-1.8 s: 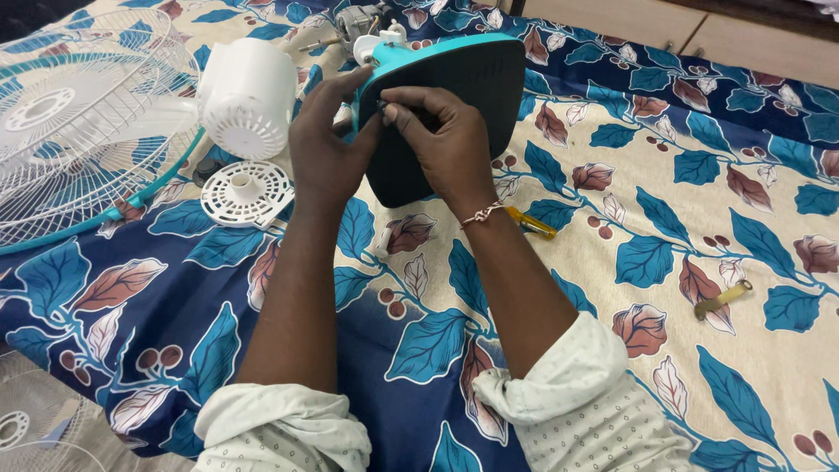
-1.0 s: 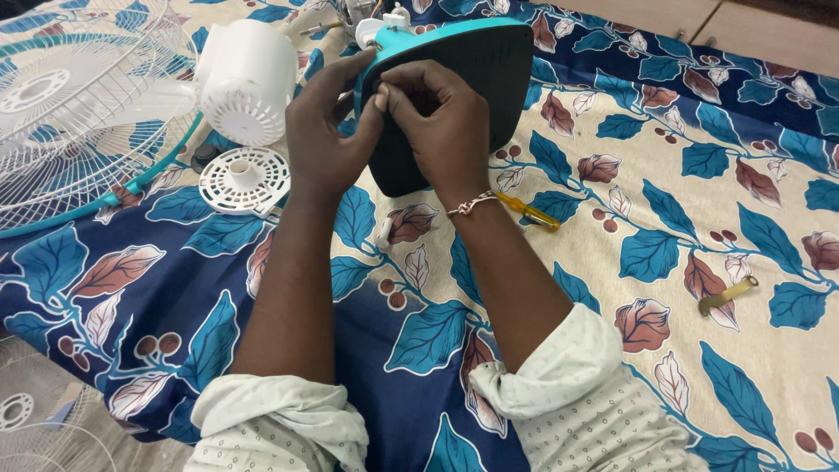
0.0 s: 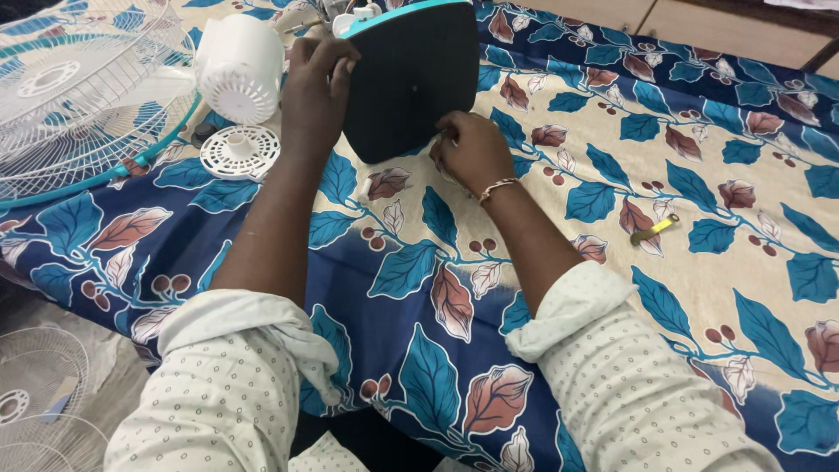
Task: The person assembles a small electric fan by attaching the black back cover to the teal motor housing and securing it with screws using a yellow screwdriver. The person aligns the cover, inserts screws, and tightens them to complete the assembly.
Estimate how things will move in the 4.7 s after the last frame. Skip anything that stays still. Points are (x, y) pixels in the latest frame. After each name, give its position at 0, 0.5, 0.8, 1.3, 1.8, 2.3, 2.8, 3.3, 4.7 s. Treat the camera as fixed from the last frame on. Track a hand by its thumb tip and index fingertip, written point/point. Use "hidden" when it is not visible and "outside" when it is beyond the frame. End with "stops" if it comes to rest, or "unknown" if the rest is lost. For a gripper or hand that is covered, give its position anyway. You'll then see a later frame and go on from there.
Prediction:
yellow screwdriver: (478, 155) (473, 152) (410, 84) (371, 84) (373, 81) (372, 89) (374, 94) (376, 92) (365, 87)
left hand: (350, 63)/(350, 49) (362, 75)/(361, 62) (361, 79)/(358, 61) (354, 75)/(355, 48) (358, 79)/(338, 38) (355, 80)/(340, 31) (355, 78)/(345, 33) (357, 78)/(344, 27) (355, 79)/(344, 35)
right hand: (444, 139)/(442, 127) (478, 161)/(480, 151) (420, 98)/(416, 84) (373, 97)/(370, 74) (380, 98)/(380, 68) (377, 98)/(380, 80) (379, 102)/(384, 89) (380, 98)/(388, 92) (367, 86)/(381, 89)

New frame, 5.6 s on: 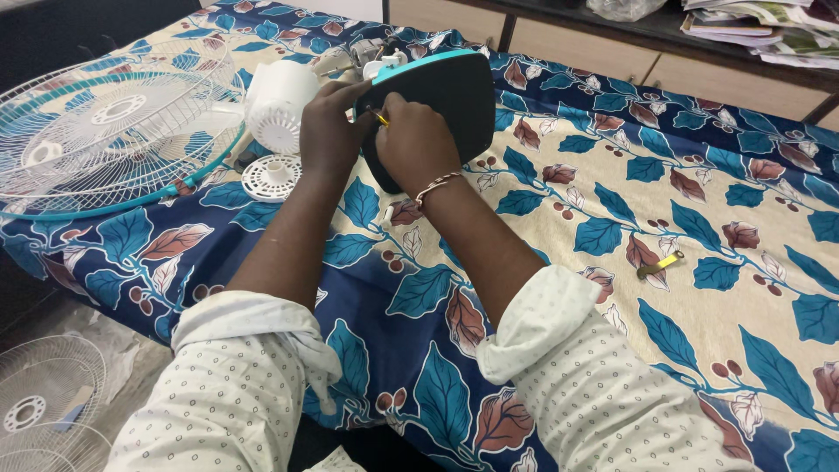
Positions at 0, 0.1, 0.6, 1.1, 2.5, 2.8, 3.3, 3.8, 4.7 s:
right hand: (381, 127)/(390, 118) (380, 126)/(388, 124) (378, 129)/(386, 116) (372, 121)/(374, 140) (385, 121)/(386, 133) (394, 120)/(400, 121) (398, 111)/(395, 125) (395, 113)/(405, 113) (382, 113)/(382, 111)

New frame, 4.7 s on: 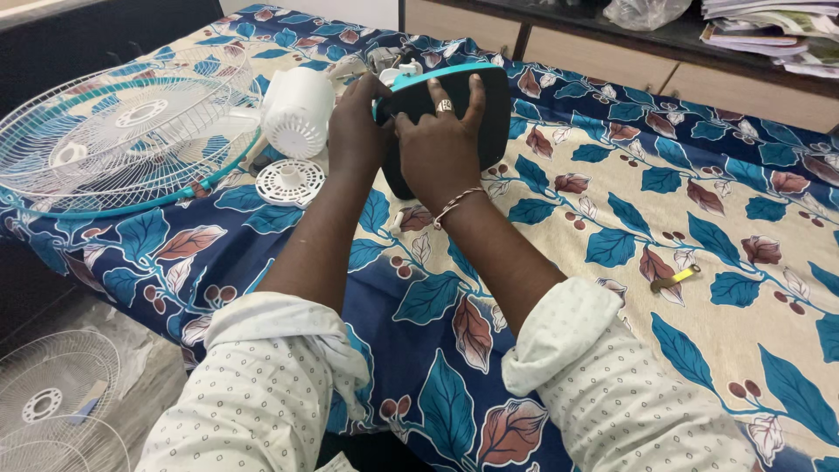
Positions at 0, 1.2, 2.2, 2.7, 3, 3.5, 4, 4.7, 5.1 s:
yellow screwdriver: hidden (402, 122) (406, 131) (400, 127) (398, 129) (396, 124) (405, 132) (400, 132) (476, 147)
right hand: (400, 123)/(400, 122) (405, 120)/(404, 134) (394, 128)/(411, 120) (399, 122)/(400, 127) (395, 133)/(407, 123) (397, 128)/(400, 123) (398, 134)/(412, 124) (402, 136)/(402, 142) (474, 149)/(472, 156)

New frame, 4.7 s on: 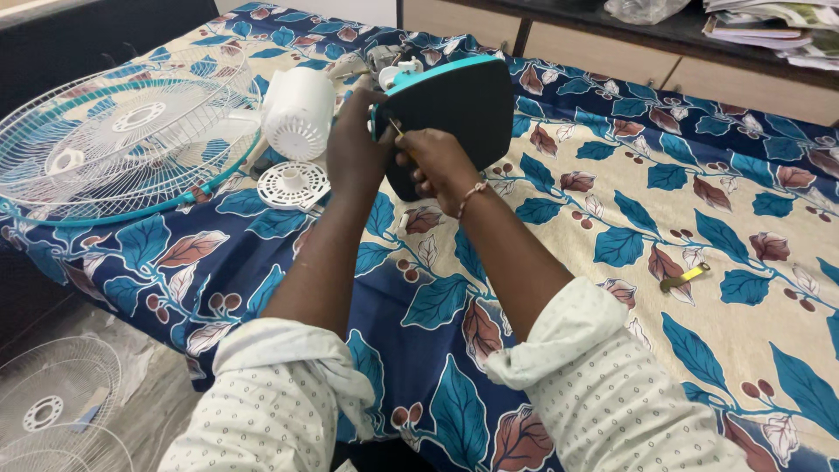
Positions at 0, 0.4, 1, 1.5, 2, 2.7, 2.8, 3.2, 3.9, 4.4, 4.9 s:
teal fan base with black cover: (444, 123) (447, 120) (460, 105) (438, 106) (428, 119) (424, 129) stops
yellow screwdriver: (400, 134) (478, 147) (520, 169) (515, 167) (515, 177) (522, 177) (511, 172) (520, 179) (517, 174) (520, 185) (533, 175)
black rubber foot with screw: (388, 115) (393, 106) (412, 82) (394, 62) (370, 85) (365, 98) stops
black rubber foot with screw: hidden hidden hidden hidden hidden (333, 187) (336, 181) (424, 187) (471, 189) stops
left hand: (395, 125)/(378, 97) (408, 130)/(382, 88) (427, 142)/(402, 132) (395, 126)/(368, 120) (384, 156)/(361, 141) (331, 185)/(332, 181) (336, 181)/(334, 181) (415, 188)/(423, 191) (464, 189)/(470, 193) stops
right hand: (402, 138)/(403, 144) (476, 150)/(474, 157) (520, 171)/(524, 156) (512, 167)/(514, 160) (503, 175)/(501, 164) (506, 168)/(501, 164) (511, 171)/(505, 167) (514, 191)/(507, 185) (521, 192)/(518, 186) (529, 201)/(531, 196) (554, 166)/(543, 172)

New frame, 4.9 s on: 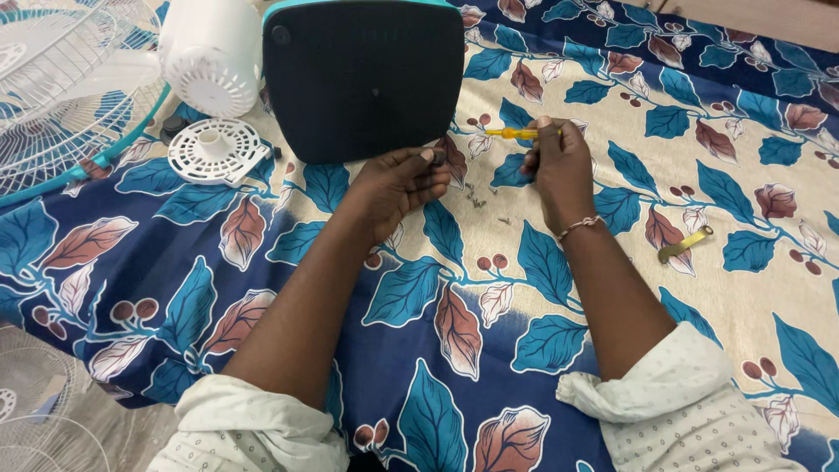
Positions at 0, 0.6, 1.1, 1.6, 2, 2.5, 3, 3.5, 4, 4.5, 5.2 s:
yellow screwdriver: (514, 134) (497, 142) (490, 144) (479, 150) (479, 149) (482, 149) (478, 149) (459, 162) (471, 157) stops
right hand: (540, 122)/(526, 129) (525, 130)/(505, 132) (504, 138)/(499, 133) (475, 147)/(484, 141) (468, 142)/(484, 141) (474, 143)/(486, 140) (471, 138)/(486, 140) (445, 154)/(456, 150) (464, 147)/(476, 147) stops

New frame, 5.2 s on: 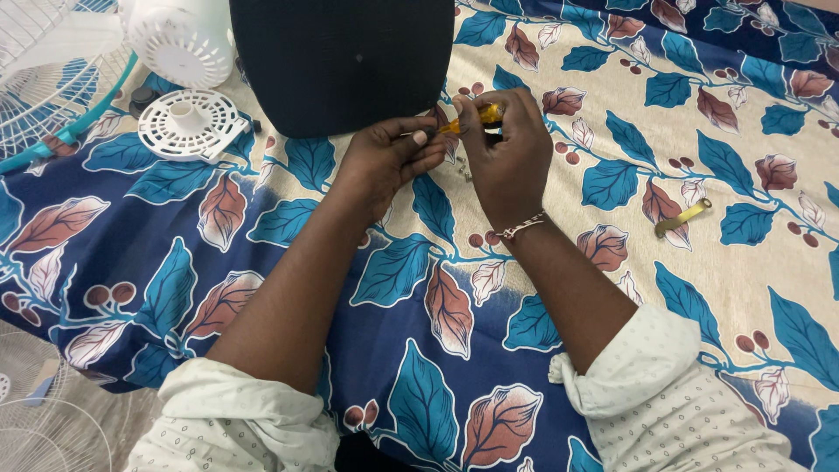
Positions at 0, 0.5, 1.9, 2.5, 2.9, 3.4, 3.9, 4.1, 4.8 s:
yellow screwdriver: (468, 121) (472, 119) (484, 106) (486, 99) (481, 98) (487, 106) (501, 106) (485, 108) (477, 112)
right hand: (458, 105)/(473, 109) (460, 101)/(477, 109) (444, 118)/(454, 111) (448, 110)/(459, 106) (443, 110)/(462, 106) (443, 106)/(466, 111) (461, 94)/(472, 109) (446, 105)/(469, 105) (436, 115)/(445, 116)

